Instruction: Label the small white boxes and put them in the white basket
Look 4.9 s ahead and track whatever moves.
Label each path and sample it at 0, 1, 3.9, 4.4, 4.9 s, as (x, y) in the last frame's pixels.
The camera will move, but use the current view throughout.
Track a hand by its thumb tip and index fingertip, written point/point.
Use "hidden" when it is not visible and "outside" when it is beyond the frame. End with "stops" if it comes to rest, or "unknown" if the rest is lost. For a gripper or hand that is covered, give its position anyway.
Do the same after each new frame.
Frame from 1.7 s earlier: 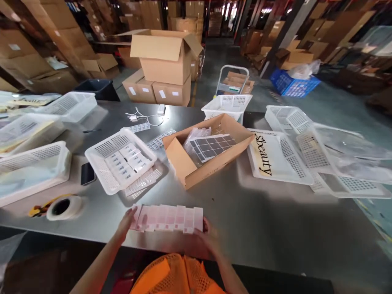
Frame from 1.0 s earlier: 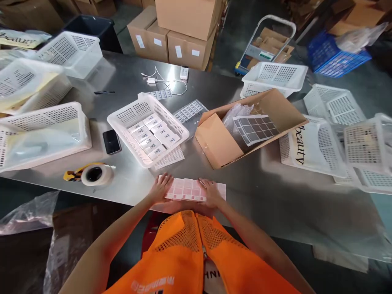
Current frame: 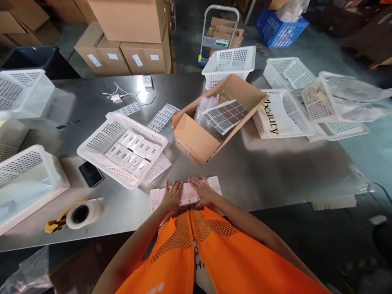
left hand: (187, 206)/(183, 184) (211, 203)/(202, 181) unknown
right hand: (194, 206)/(188, 181) (207, 200)/(204, 182) unknown

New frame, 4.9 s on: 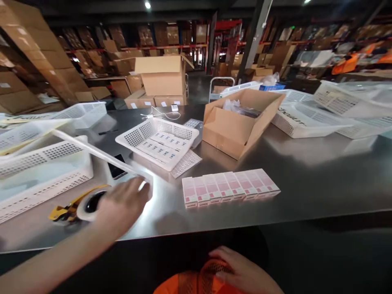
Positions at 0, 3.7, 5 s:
sheet of silver labels: (101, 154) (194, 197) (185, 221)
left hand: (144, 195)/(150, 191) (160, 188)/(168, 180) (163, 211)/(140, 182)
right hand: (218, 276)/(209, 257) (254, 214)/(245, 214) (211, 191)/(202, 171)

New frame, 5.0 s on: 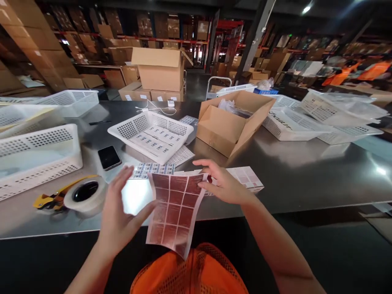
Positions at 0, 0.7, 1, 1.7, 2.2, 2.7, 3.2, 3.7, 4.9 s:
sheet of silver labels: (175, 208) (167, 203) (168, 247) (178, 197) (170, 190) (168, 194) (173, 200) (172, 203) (160, 199)
silver label: hidden hidden hidden hidden hidden hidden hidden (181, 186) (179, 176)
left hand: (154, 198)/(132, 170) (154, 174)/(146, 183) unknown
right hand: (201, 181)/(194, 163) (182, 223)/(187, 193) (192, 228)/(189, 209) (187, 188)/(185, 179) (174, 181)/(173, 172) (170, 182)/(171, 178) (185, 183)/(179, 179) (186, 188)/(180, 191) (180, 167)/(184, 168)

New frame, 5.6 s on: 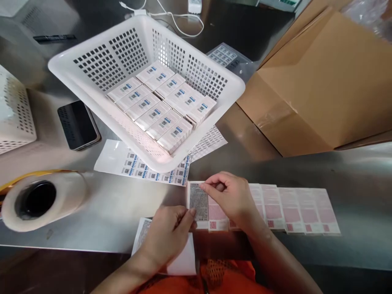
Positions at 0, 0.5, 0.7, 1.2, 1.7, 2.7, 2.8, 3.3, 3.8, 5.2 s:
sheet of silver labels: (170, 252) (172, 249) (172, 249) (172, 248) (171, 248) (165, 260) (162, 262) (154, 273) (181, 257) (193, 270)
left hand: (195, 206)/(194, 230) (194, 206)/(193, 230) (194, 206)/(192, 230) (194, 206)/(191, 230) (193, 204)/(183, 224) (199, 204)/(184, 224) (199, 206)/(182, 227) (180, 208)/(161, 242) (157, 215)/(144, 183) (193, 248)/(190, 246)
right hand: (202, 183)/(206, 188) (202, 182)/(205, 187) (202, 182)/(205, 186) (203, 182)/(206, 187) (202, 183)/(206, 186) (200, 229)/(197, 198) (200, 230)/(197, 198) (204, 261)/(204, 256) (224, 246)/(233, 246) (219, 238)/(218, 233)

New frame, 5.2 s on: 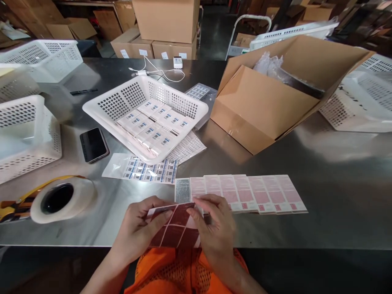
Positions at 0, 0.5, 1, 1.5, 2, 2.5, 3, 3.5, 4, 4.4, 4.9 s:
row of small white and pink boxes: (240, 194) (240, 194) (240, 194) (240, 194) (240, 194) (240, 194) (240, 194) (240, 194) (240, 194) (240, 194) (226, 199)
sheet of silver labels: (173, 226) (168, 220) (168, 225) (190, 253) (194, 252) (194, 248) (194, 247) (195, 247) (193, 251) (179, 253) (173, 248)
silver label: hidden (178, 213) (194, 197) (208, 183) (199, 181) (194, 176) (194, 176) (195, 175) (197, 178) (168, 202) (168, 202)
left hand: (173, 209)/(172, 213) (164, 193)/(164, 195) (160, 191)/(151, 208) (197, 203)/(195, 212) (193, 199)/(192, 216) (192, 200)/(192, 215) (191, 200)/(190, 214) (191, 199)/(190, 215) (192, 201)/(189, 217) (180, 202)/(170, 220) (175, 194)/(169, 193)
right hand: (194, 206)/(192, 202) (189, 219)/(182, 222) unknown

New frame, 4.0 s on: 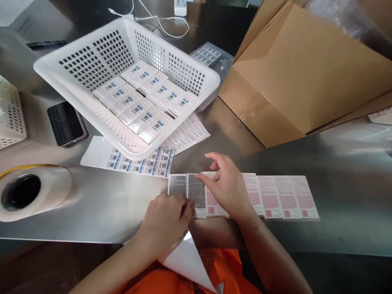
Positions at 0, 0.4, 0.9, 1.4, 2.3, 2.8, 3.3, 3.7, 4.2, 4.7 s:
row of small white and pink boxes: (248, 196) (248, 196) (228, 201) (214, 212) stops
sheet of silver labels: (186, 261) (169, 269) (164, 251) (147, 245) (154, 271) (159, 269) (156, 270) (157, 263) (138, 246) (131, 271)
silver label: (196, 191) (159, 197) stops
silver label: hidden hidden hidden hidden hidden hidden hidden hidden (139, 260) (199, 268)
left hand: (188, 201)/(184, 217) (173, 205)/(160, 226) (168, 193)/(162, 187) (114, 191)/(116, 179) (150, 263)/(134, 265) (153, 267)/(160, 250) (155, 250)/(163, 244) (154, 246)/(162, 240) (121, 229)/(136, 239) (116, 222)/(101, 245)
right hand: (201, 172)/(204, 161) (214, 233)/(210, 227) (309, 192)/(294, 201) (210, 259)/(223, 218) (179, 253)/(188, 252) (166, 260)/(174, 243) (177, 253)/(168, 261) (175, 246)/(169, 256) (159, 259)/(152, 265) (227, 279)/(230, 265)

